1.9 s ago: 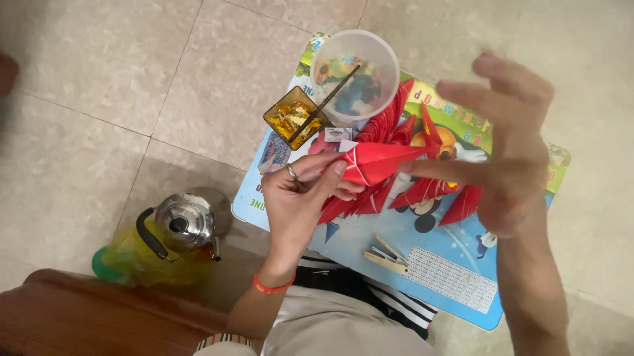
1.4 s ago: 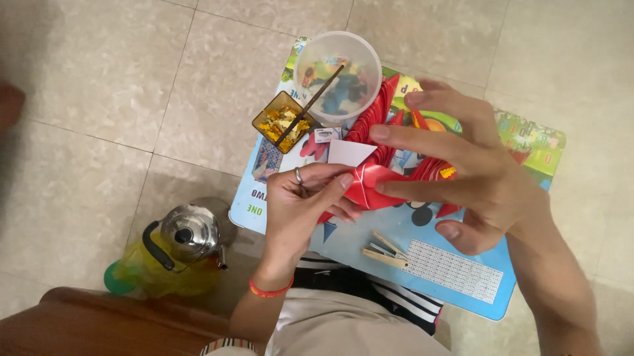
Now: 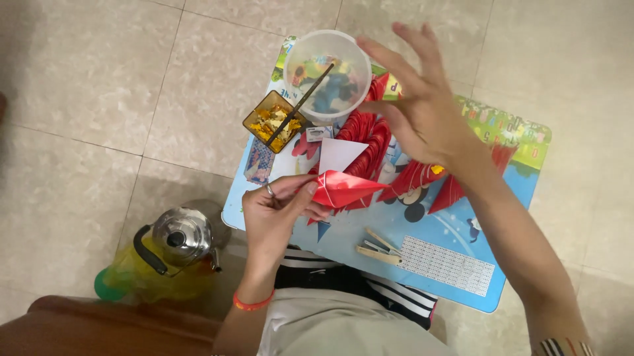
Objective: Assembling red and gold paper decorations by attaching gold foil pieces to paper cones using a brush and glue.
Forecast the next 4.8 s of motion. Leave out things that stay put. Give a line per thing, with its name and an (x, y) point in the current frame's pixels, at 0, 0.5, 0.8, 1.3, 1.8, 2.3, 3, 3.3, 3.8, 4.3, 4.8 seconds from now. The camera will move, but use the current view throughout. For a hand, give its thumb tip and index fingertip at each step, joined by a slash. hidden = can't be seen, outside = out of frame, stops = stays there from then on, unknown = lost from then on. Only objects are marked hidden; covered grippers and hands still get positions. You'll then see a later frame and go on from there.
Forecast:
red paper cone: (344, 189) (316, 183) (321, 167) (359, 159) (365, 168) (364, 170) (365, 176) (366, 174) (360, 181) (307, 188) (307, 184)
left hand: (311, 187)/(316, 177) (285, 186)/(289, 177) (291, 169)/(295, 160) (323, 157)/(328, 145) (331, 166)/(335, 154) (328, 166)/(334, 157) (330, 172)/(335, 163) (331, 170)/(336, 160) (326, 178)/(329, 168) (279, 193)/(282, 186) (283, 197)/(285, 188)
right hand: (380, 110)/(359, 110) (338, 85)/(348, 94) (374, 59)/(351, 74) (445, 182)/(380, 162) (428, 197)/(379, 168) (442, 210)/(401, 181) (449, 215)/(406, 183) (458, 218)/(420, 189) (479, 233)/(450, 204) (394, 175)/(411, 130) (339, 186)/(347, 140)

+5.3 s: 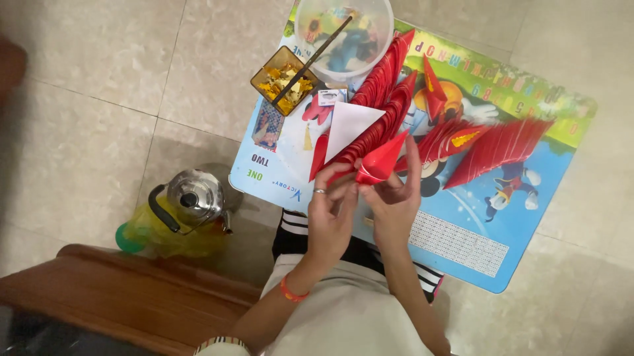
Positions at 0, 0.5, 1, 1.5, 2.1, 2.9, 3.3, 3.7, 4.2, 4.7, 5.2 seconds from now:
red paper cone: (381, 160) (403, 165) (418, 162) (419, 161) (417, 163) (422, 167) (426, 171) (434, 169) (447, 162) (451, 159) (448, 164)
gold foil piece: hidden hidden hidden hidden hidden hidden hidden hidden (396, 155) (405, 167) (392, 182)
left hand: (355, 188)/(347, 165) (288, 102)/(285, 90) (285, 88)/(287, 85) (277, 97)/(284, 84) (292, 92)/(288, 89) (260, 108)/(265, 86) (291, 161)/(296, 144) (371, 164)/(377, 149) (381, 149)/(398, 141) (404, 176)/(406, 152) (389, 182)/(389, 149)
right hand: (358, 185)/(409, 139) (391, 191)/(450, 145) (405, 189)/(471, 147) (408, 190)/(465, 148) (403, 192)/(450, 150) (405, 194)/(450, 153) (407, 196)/(450, 155) (413, 195)/(459, 154) (423, 189)/(479, 141) (426, 189)/(477, 140) (425, 193)/(463, 156)

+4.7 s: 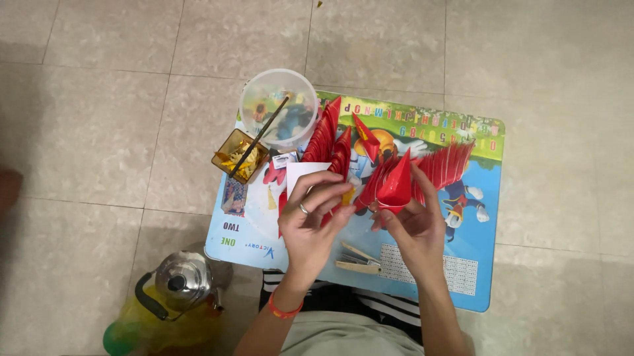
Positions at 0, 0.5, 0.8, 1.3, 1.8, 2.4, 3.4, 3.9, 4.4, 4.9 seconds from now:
red paper cone: (395, 185) (401, 191) (401, 187) (393, 195) (397, 196) (397, 202) (392, 198) (390, 198) (387, 200) (394, 192)
gold foil piece: (348, 196) (354, 213) (353, 213) (347, 206) (349, 207) (381, 207) (376, 201) (374, 197) (378, 199) (381, 193)
left hand: (349, 204)/(345, 184) (351, 215)/(345, 186) (348, 214)/(335, 179) (343, 208)/(308, 162) (346, 211)/(317, 165) (376, 211)/(367, 168) (382, 196)/(381, 167) (377, 202)/(375, 180) (374, 204)/(376, 187) (372, 195)/(371, 162)
right hand: (382, 215)/(412, 166) (387, 219)/(411, 182) (394, 216)/(399, 193) (395, 222)/(410, 193) (412, 220)/(422, 202) (416, 211)/(426, 186) (411, 206)/(417, 176) (411, 204)/(416, 176) (409, 204)/(413, 176) (416, 197)/(419, 172)

